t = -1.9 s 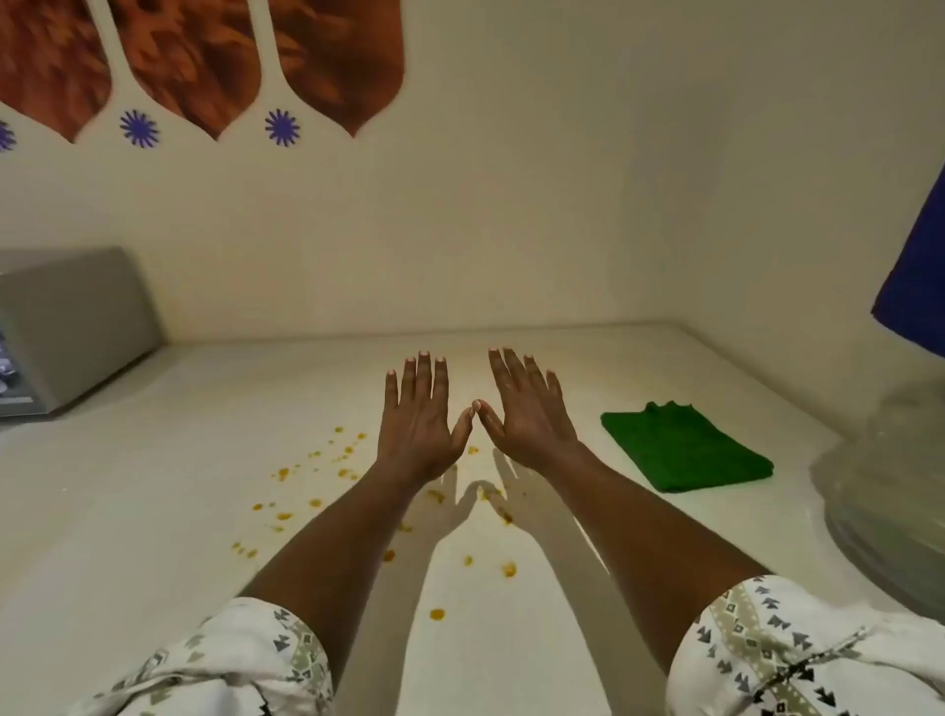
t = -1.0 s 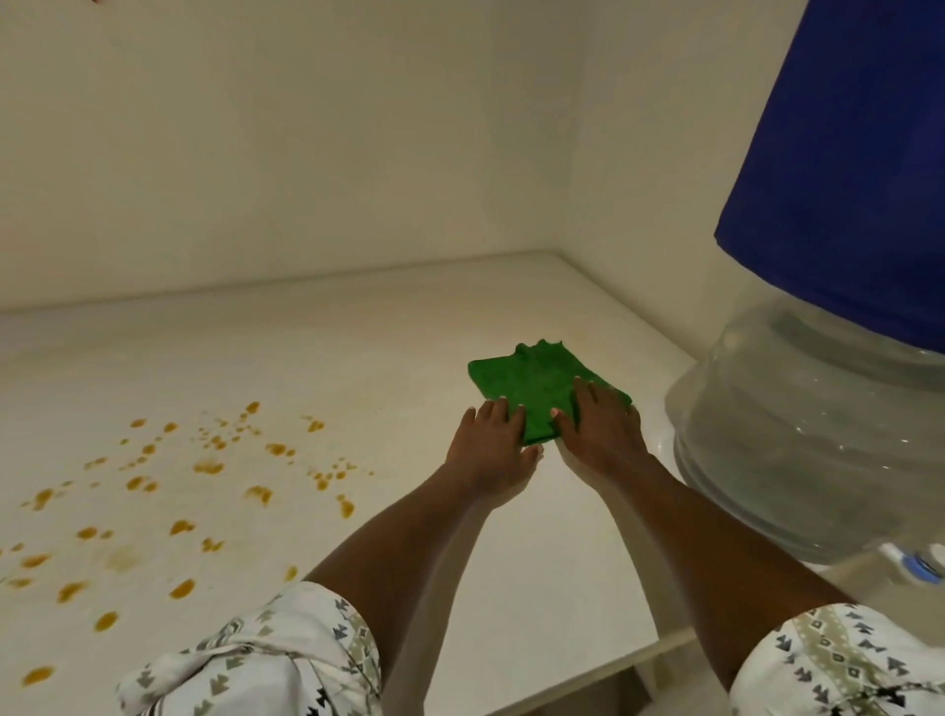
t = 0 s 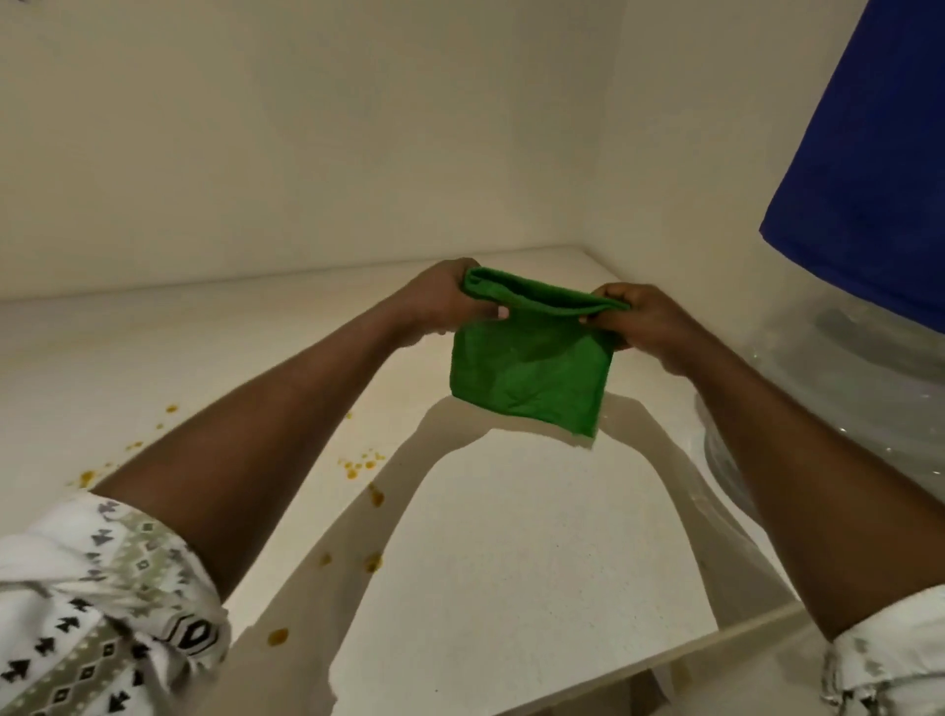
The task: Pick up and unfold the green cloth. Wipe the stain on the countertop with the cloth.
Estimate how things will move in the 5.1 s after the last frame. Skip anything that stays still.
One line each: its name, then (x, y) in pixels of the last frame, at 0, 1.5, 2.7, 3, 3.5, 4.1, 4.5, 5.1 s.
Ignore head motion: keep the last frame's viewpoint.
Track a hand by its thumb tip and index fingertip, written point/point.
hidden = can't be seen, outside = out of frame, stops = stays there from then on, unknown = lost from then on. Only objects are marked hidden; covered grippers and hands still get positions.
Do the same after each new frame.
green cloth: (534, 351) (512, 415) (462, 446) (339, 532) (440, 487) (452, 500) (312, 651) (310, 648)
left hand: (504, 314)/(492, 298) (446, 369)/(451, 354) (161, 562)/(143, 545) (82, 623)/(69, 612) (90, 623)/(70, 604) (82, 627)/(64, 612) stops
right hand: (580, 324)/(583, 316) (517, 405)/(533, 396) (399, 434)/(429, 399) (227, 555)/(304, 467) (368, 471)/(408, 433) (382, 490)/(413, 444) (214, 671)/(223, 590) (212, 670)/(220, 587)

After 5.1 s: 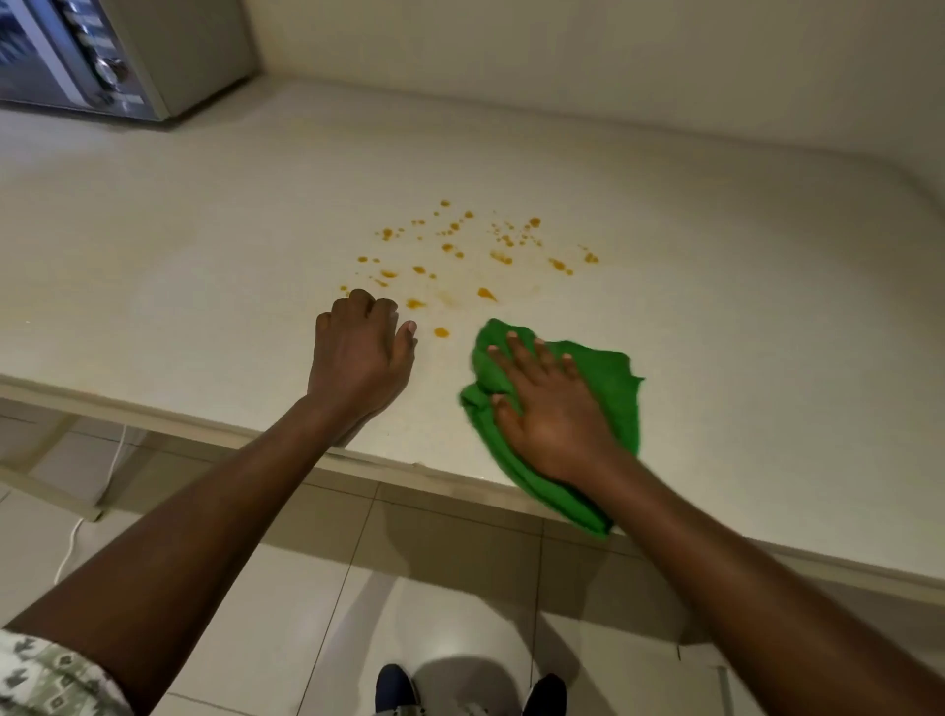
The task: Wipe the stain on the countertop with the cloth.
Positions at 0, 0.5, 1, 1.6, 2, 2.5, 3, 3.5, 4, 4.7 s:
green cloth: (557, 416) (526, 393) (548, 382) (576, 370) (675, 290) (617, 316) (538, 361) (530, 320) (582, 243) (569, 280)
left hand: (405, 329)/(387, 321) (404, 330)/(388, 324) (405, 327)/(388, 323) (403, 329)/(385, 319) (404, 327)/(386, 319) (354, 307)/(336, 300) (309, 314)/(296, 314) stops
right hand: (495, 394)/(498, 343) (466, 377)/(468, 327) (488, 358)/(501, 313) (518, 347)/(528, 305) (628, 258)/(652, 242) (563, 296)/(563, 267) (480, 356)/(469, 308) (477, 305)/(485, 269) (539, 223)/(558, 204) (517, 257)/(542, 233)

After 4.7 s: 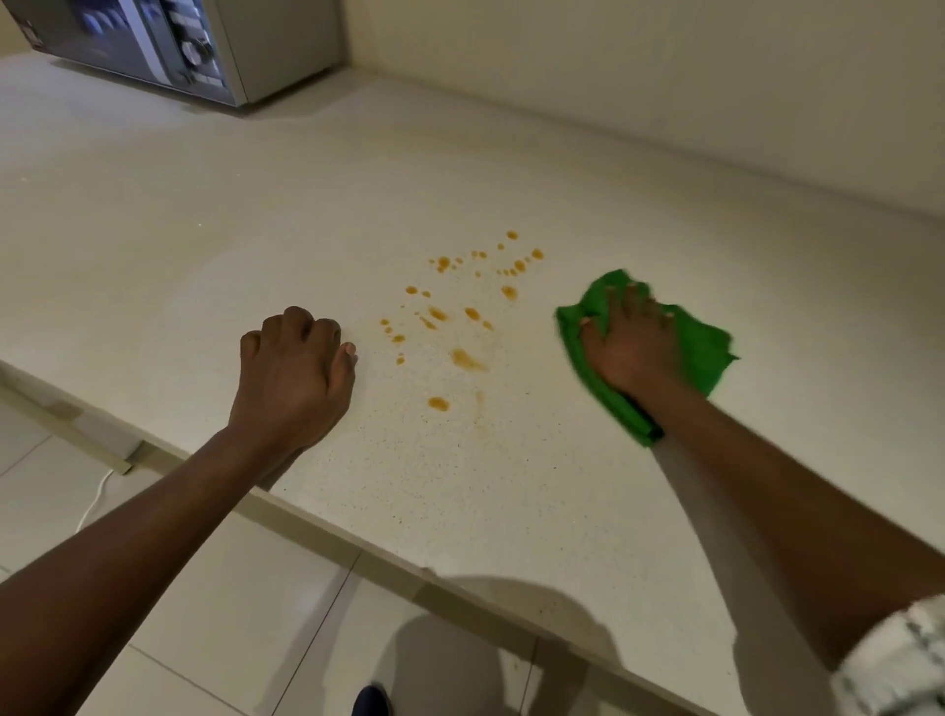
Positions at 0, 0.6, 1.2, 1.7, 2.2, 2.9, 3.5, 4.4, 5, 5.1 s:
green cloth: (642, 351) (715, 411) (780, 515) (574, 520) (529, 427) (633, 284) (618, 264) (416, 330) (490, 375) (455, 457)
left hand: (341, 351)/(329, 344) (338, 348)/(322, 342) (335, 349)/(320, 340) (335, 351)/(321, 344) (336, 351)/(325, 348) (334, 353)/(327, 347) (335, 353)/(330, 347) (320, 336)/(307, 302) (330, 342)/(323, 326) (329, 341)/(326, 326)
right hand: (586, 316)/(618, 289) (653, 369)/(686, 340) (711, 457)/(739, 418) (502, 491)/(518, 420) (433, 433)/(475, 350) (580, 258)/(609, 234) (565, 242)/(584, 226) (360, 346)/(346, 293) (420, 379)/(419, 324) (385, 484)/(364, 408)

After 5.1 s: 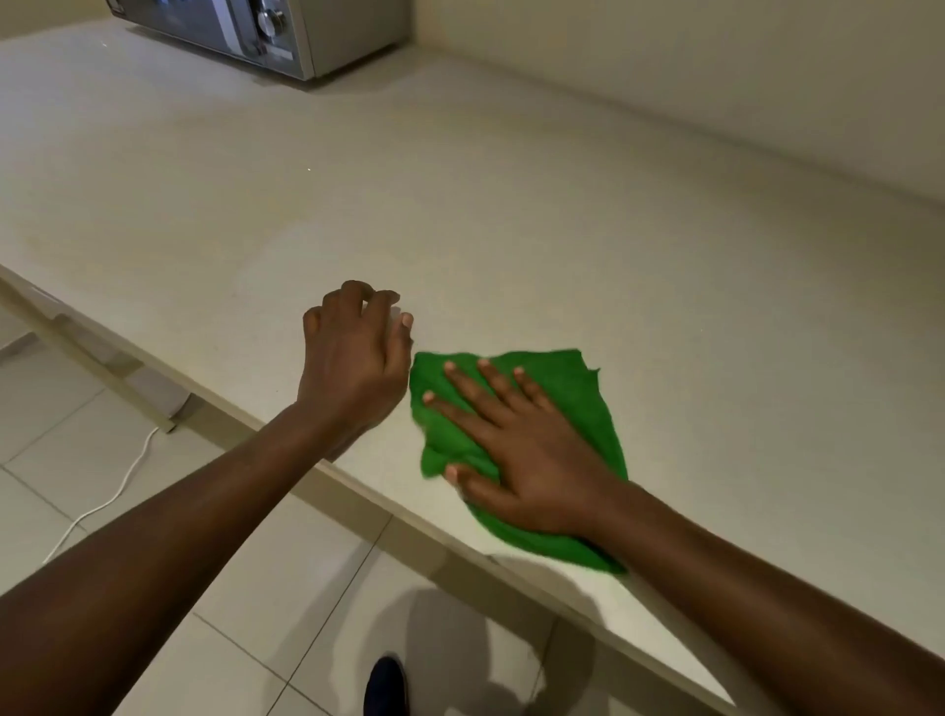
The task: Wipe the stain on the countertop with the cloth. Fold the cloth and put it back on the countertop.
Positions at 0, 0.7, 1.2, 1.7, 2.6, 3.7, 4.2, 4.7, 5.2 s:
green cloth: (520, 447) (556, 289) (385, 373) (628, 498) (651, 581) (678, 649) (892, 562) outside outside
left hand: (399, 321)/(392, 306) (319, 336)/(308, 307) (315, 333)/(303, 292) (507, 438)/(489, 383) (571, 494)/(568, 445) (610, 597)/(603, 570) (735, 441)/(794, 453) outside outside
right hand: (449, 468)/(431, 391) (494, 267)/(520, 236) (300, 369)/(315, 308) (539, 473)/(574, 398) (554, 584)/(608, 458) outside/(752, 679) outside outside outside

